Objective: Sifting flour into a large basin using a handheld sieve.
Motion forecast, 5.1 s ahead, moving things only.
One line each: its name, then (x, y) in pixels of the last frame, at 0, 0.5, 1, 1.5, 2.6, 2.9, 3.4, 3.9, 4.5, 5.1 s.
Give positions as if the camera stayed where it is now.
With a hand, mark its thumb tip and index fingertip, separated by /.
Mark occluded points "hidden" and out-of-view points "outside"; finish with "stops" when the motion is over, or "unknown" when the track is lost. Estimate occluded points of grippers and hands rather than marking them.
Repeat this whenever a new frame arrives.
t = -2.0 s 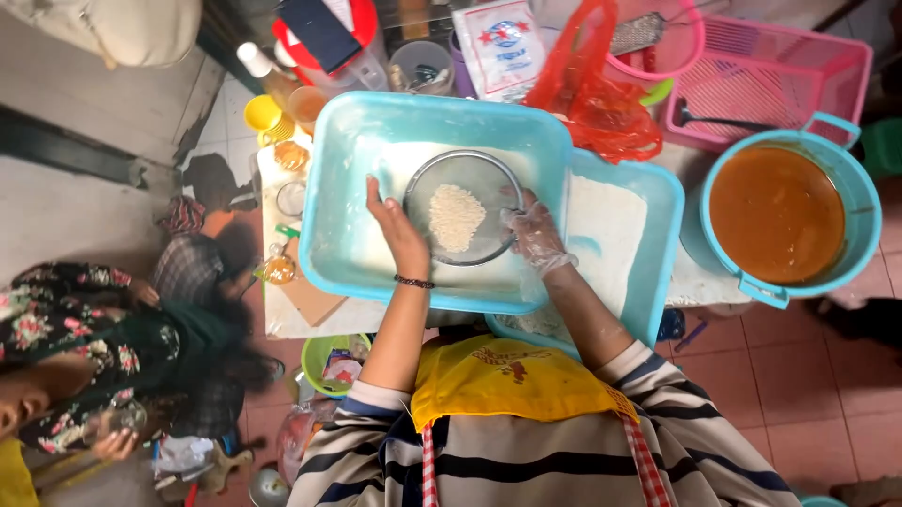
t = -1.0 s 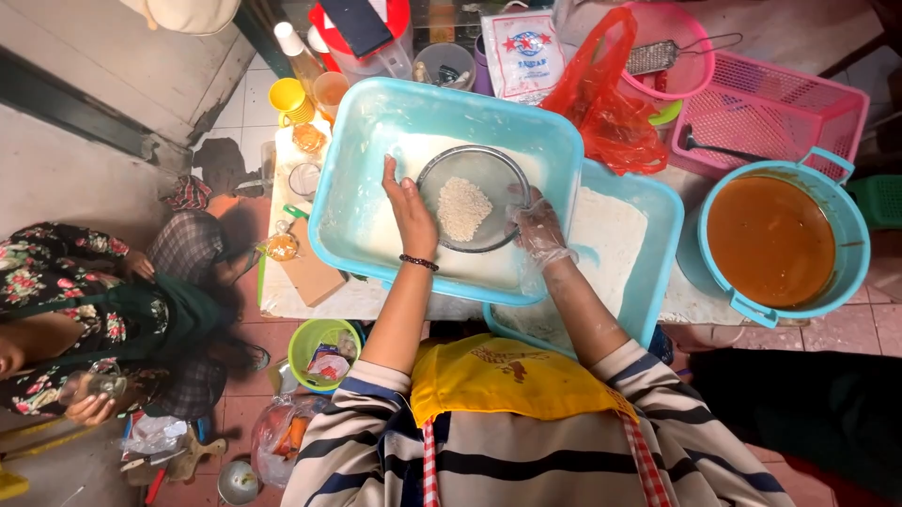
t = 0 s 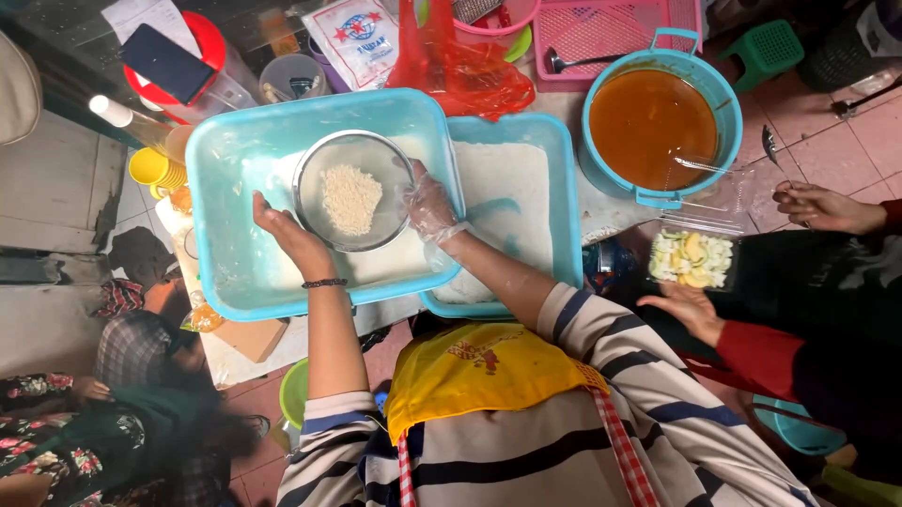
round metal mesh sieve: (355, 190) (348, 194) (342, 198) (341, 200) (332, 199) stops
left hand: (263, 210)/(254, 193) (257, 207)/(250, 189) (256, 209)/(251, 190) (252, 210)/(251, 187) (239, 214)/(246, 186) (261, 203)/(247, 190) (278, 208)/(252, 188) (281, 212)/(250, 187) stops
right hand: (402, 191)/(394, 163) (400, 192)/(388, 168) (384, 190)/(387, 167) (389, 196)/(391, 182) (377, 196)/(381, 172) (383, 172)/(386, 176) (379, 189)/(380, 173) (380, 178)/(380, 188) (380, 191)/(386, 174) (377, 194)/(381, 178)

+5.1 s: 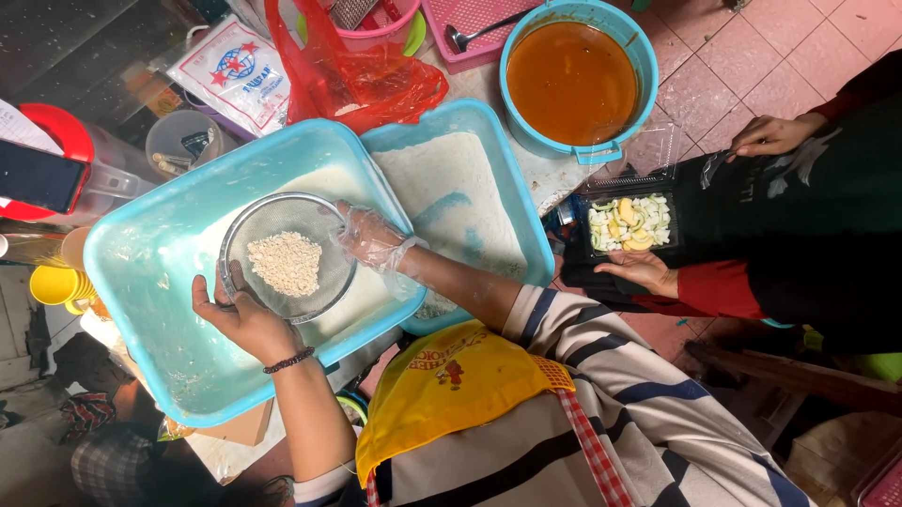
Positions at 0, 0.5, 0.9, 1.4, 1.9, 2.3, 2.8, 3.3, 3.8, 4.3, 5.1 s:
right hand: (332, 234)/(331, 216) (328, 227)/(327, 210) (338, 216)/(327, 183) (456, 267)/(468, 250) (383, 249)/(362, 227) (342, 245)/(341, 202) (340, 247)/(336, 237) (340, 244)/(337, 240) stops

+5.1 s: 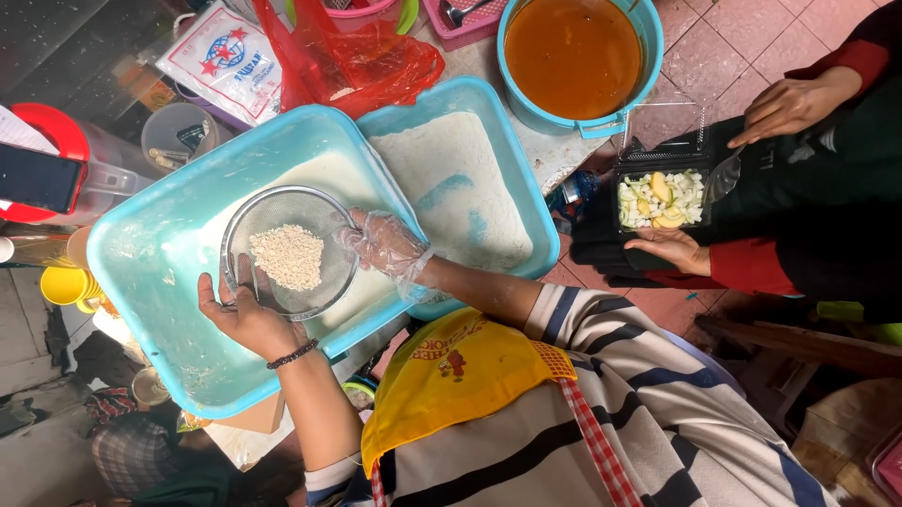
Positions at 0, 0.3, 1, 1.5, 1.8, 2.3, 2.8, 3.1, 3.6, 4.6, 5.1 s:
round metal mesh sieve: (290, 253) (289, 253) (291, 256) (293, 255) (291, 256) (350, 110) (359, 25) (321, 62) (326, 61) (417, 205) (432, 211)
left hand: (246, 288)/(209, 276) (245, 289)/(208, 277) (246, 291)/(208, 280) (246, 289)/(206, 278) (244, 289)/(204, 280) (249, 301)/(215, 286) (260, 320)/(231, 304) (257, 324)/(232, 308) (255, 330)/(228, 315) (238, 331)/(219, 315) (235, 332)/(219, 315)
right hand: (341, 234)/(336, 234) (339, 235)/(339, 236) (342, 237)/(341, 243) (342, 236)/(335, 233) (341, 236)/(335, 235) (426, 114)/(414, 101) outside (377, 30)/(354, 16) (395, 48)/(377, 34) (441, 198)/(449, 199) (426, 202)/(433, 197)

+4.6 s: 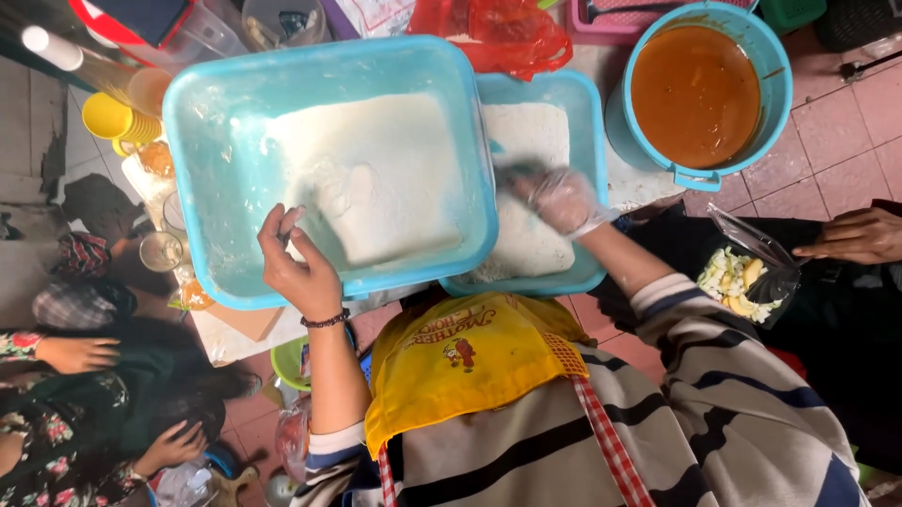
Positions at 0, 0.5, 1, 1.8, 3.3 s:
round metal mesh sieve: (513, 180) (508, 189) (519, 137) (501, 191) (470, 276)
left hand: (289, 232)/(278, 208) (286, 232)/(278, 208) (279, 234)/(270, 211) (283, 233)/(275, 209) (310, 224)/(303, 205)
right hand: (520, 181)/(528, 185) (494, 177)/(501, 175) (504, 151)/(498, 139) (505, 190)/(486, 166) (721, 282)/(709, 268)

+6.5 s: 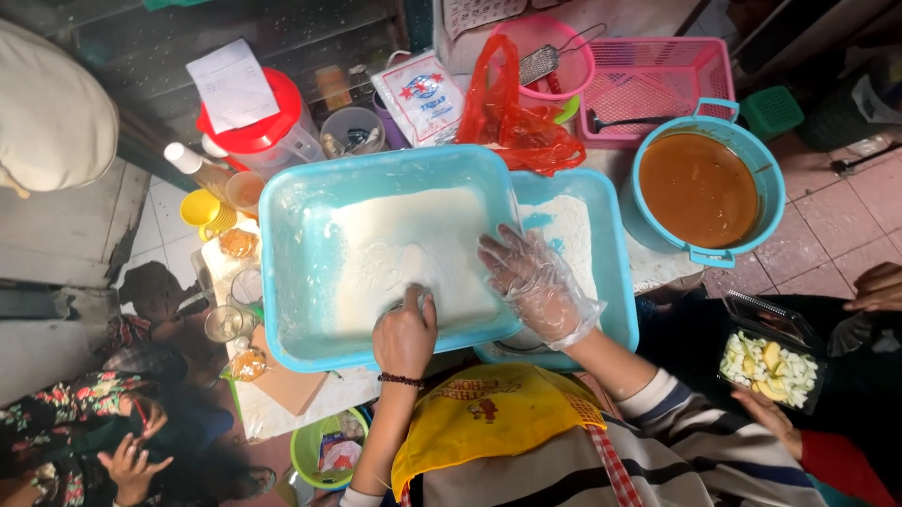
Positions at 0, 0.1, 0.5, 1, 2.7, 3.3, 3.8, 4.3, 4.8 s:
round metal mesh sieve: (521, 337) (521, 337) (521, 337) (521, 337) (552, 303) (551, 291) (553, 289) (578, 261) (553, 221)
right hand: (512, 264)/(493, 242) (556, 228)/(527, 209) (556, 225)/(547, 191) (564, 247)/(555, 215) (608, 271)/(579, 269) (551, 308)/(554, 297) (538, 312)/(539, 305) (533, 253)/(519, 241) (546, 221)/(547, 225)

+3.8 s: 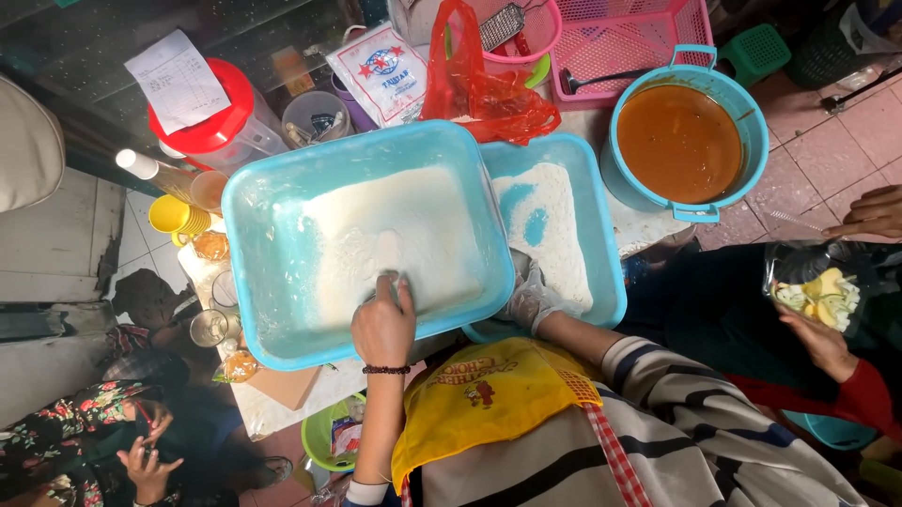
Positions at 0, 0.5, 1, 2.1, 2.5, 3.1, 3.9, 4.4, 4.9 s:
round metal mesh sieve: (519, 273) (522, 248) (509, 204) (550, 236) (529, 255) (310, 293) (229, 334) (219, 343) (143, 394)
left hand: (400, 284)/(393, 283) (399, 288)/(392, 288) (394, 287)/(389, 288) (382, 291)/(375, 289) (372, 295)/(365, 291) (313, 304)/(294, 281) (295, 315)/(262, 268) (294, 316)/(261, 269) (283, 321)/(253, 272)
right hand: (519, 294)/(520, 287) (503, 237)/(490, 225) (519, 201)/(521, 205) (574, 252)/(582, 252) (574, 256)/(576, 256) (483, 224)/(483, 210) (430, 255)/(429, 224) (427, 249)/(446, 216) (425, 252)/(420, 220)

